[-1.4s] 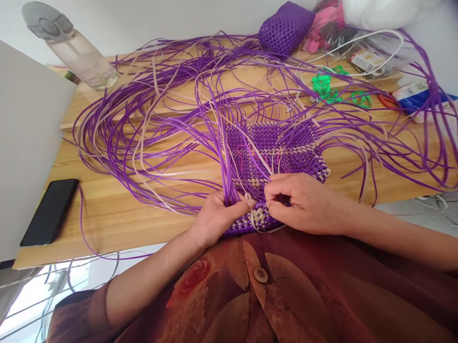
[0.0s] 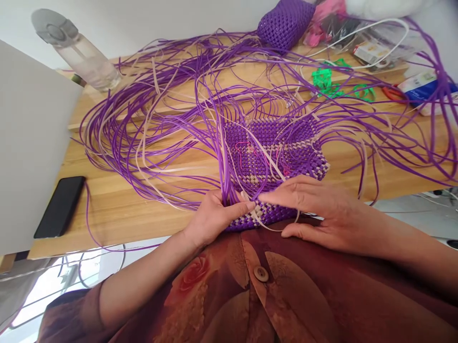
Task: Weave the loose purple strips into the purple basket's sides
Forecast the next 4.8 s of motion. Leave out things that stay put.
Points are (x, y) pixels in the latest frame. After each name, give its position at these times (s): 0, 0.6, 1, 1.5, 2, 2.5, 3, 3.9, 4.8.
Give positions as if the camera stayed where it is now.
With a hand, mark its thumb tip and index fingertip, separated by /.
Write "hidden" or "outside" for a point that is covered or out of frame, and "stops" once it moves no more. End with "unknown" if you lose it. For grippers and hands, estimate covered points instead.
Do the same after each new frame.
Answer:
purple and beige woven basket: (273, 167) (271, 167) (269, 169) (269, 168) (269, 163) (269, 163) (269, 164) (267, 163) (267, 183)
beige plastic strip: (276, 170) (268, 148) (240, 140) (244, 169) (250, 147) stops
purple plastic strip: hidden hidden hidden hidden (251, 216) (246, 192) (242, 192) (227, 189) (168, 173)
left hand: (257, 206)/(248, 210) (253, 200)/(242, 205) (252, 201)/(248, 203) (255, 199)/(244, 200) (254, 200)/(245, 201) (255, 201)/(248, 198) (252, 202)/(244, 201) (250, 201)/(249, 200) (252, 197)/(249, 192)
right hand: (286, 228)/(264, 201) (281, 206)/(271, 210) (239, 181)/(247, 185) (245, 176)/(245, 170) (265, 216)/(259, 227) (254, 191)/(256, 193) (249, 193)/(249, 195) (233, 194)/(240, 199) (182, 183)/(196, 199)

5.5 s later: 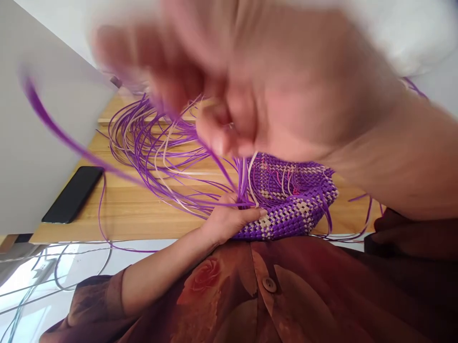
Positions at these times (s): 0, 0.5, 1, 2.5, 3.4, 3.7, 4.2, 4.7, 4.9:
beige plastic strip: (251, 173) hidden hidden (247, 187) (252, 191) (266, 222) (265, 222) (262, 222) (262, 219)
purple plastic strip: (193, 138) (208, 171) (218, 187) hidden hidden hidden hidden hidden hidden
left hand: (266, 211)/(261, 212) (264, 209)/(258, 202) (267, 213)/(261, 200) (259, 215)/(260, 213) (256, 222)/(259, 216) (255, 222)/(259, 217) (258, 221)/(259, 218) (270, 223)/(265, 226) (267, 219)/(262, 222)
right hand: (181, 139)/(191, 171) (235, 198)/(242, 198) (242, 200)/(249, 207) (264, 208)/(268, 210) (272, 223)/(278, 225) (292, 242)/(294, 243) (286, 241)/(289, 249) (278, 237)/(288, 249) (279, 242)/(294, 253)

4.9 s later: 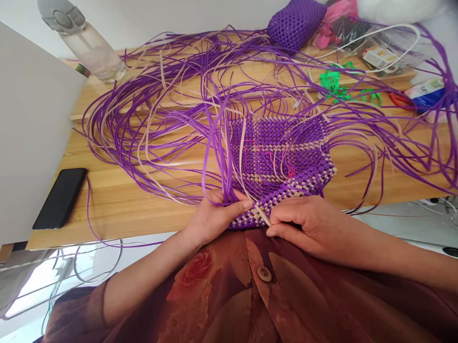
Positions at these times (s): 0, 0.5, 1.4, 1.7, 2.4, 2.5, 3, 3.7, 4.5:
purple and beige woven basket: (279, 170) (280, 170) (273, 170) (271, 161) (273, 167) (275, 168) (278, 175) (273, 176) (269, 164)
beige plastic strip: (254, 205) (241, 177) (236, 157) (231, 155) (231, 155) (231, 155) (231, 155) hidden hidden
left hand: (257, 204)/(253, 208) (259, 207)/(254, 206) (249, 209)/(249, 199) (241, 209)/(244, 192) (247, 223)/(247, 212) (248, 217)/(246, 207) (253, 219)/(250, 206) (252, 189)/(243, 180) (249, 180)/(244, 175)
right hand: (269, 227)/(286, 236) (241, 165)/(248, 169) (247, 118)/(263, 126) (238, 188)/(245, 191) (242, 194)/(250, 200) (243, 191)/(250, 198) (248, 194)/(255, 200) (259, 162)/(249, 165) (261, 164)/(259, 171)

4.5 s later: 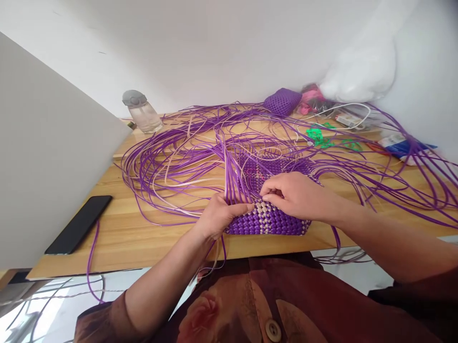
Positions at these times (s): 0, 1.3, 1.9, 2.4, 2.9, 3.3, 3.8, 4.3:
purple plastic strip: hidden (246, 196) (242, 194) (243, 175) (240, 173) (290, 191) (296, 149) (303, 179)
left hand: (256, 208)/(251, 204) (261, 215)/(256, 206) (260, 217)/(255, 208) (261, 212)/(255, 208) (260, 216)/(254, 205) (256, 214)/(248, 202) (254, 209)/(245, 209) (255, 208)/(250, 208)
right hand: (265, 194)/(264, 200) (254, 197)/(253, 205) (248, 204)/(245, 201) (239, 198)/(242, 200) (238, 195)/(243, 197) (259, 198)/(270, 204) (309, 121)/(301, 140) (283, 160)/(289, 180)

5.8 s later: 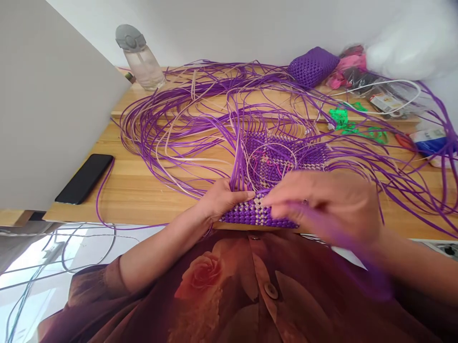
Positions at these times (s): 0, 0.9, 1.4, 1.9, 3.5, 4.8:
purple plastic strip: (322, 224) (306, 114) (260, 166) (260, 168) (241, 157) (254, 199)
left hand: (258, 197)/(252, 196) (265, 208)/(257, 202) (265, 206)/(258, 199) (265, 205)/(260, 197) (264, 206)/(256, 204) (257, 211)/(247, 210)
right hand: (266, 203)/(259, 204) (349, 19)/(344, 45) (253, 167)/(261, 176) (279, 202)/(278, 211) (242, 174)/(245, 177) (261, 200)/(265, 201)

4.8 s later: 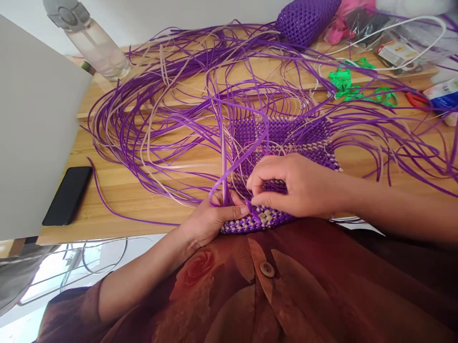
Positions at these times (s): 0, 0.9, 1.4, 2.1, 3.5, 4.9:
purple plastic strip: (247, 200) (259, 219) (263, 217) (248, 199) (234, 153) (264, 140)
left hand: (252, 211)/(243, 209) (253, 213)/(244, 214) (260, 212)/(255, 210) (258, 208)/(254, 208) (254, 211)/(248, 207) (256, 205)/(251, 197)
right hand: (255, 200)/(260, 199) (274, 237)/(279, 239) (272, 228)/(276, 233) (239, 196)/(247, 196) (240, 197)/(246, 201) (256, 173)/(265, 181)

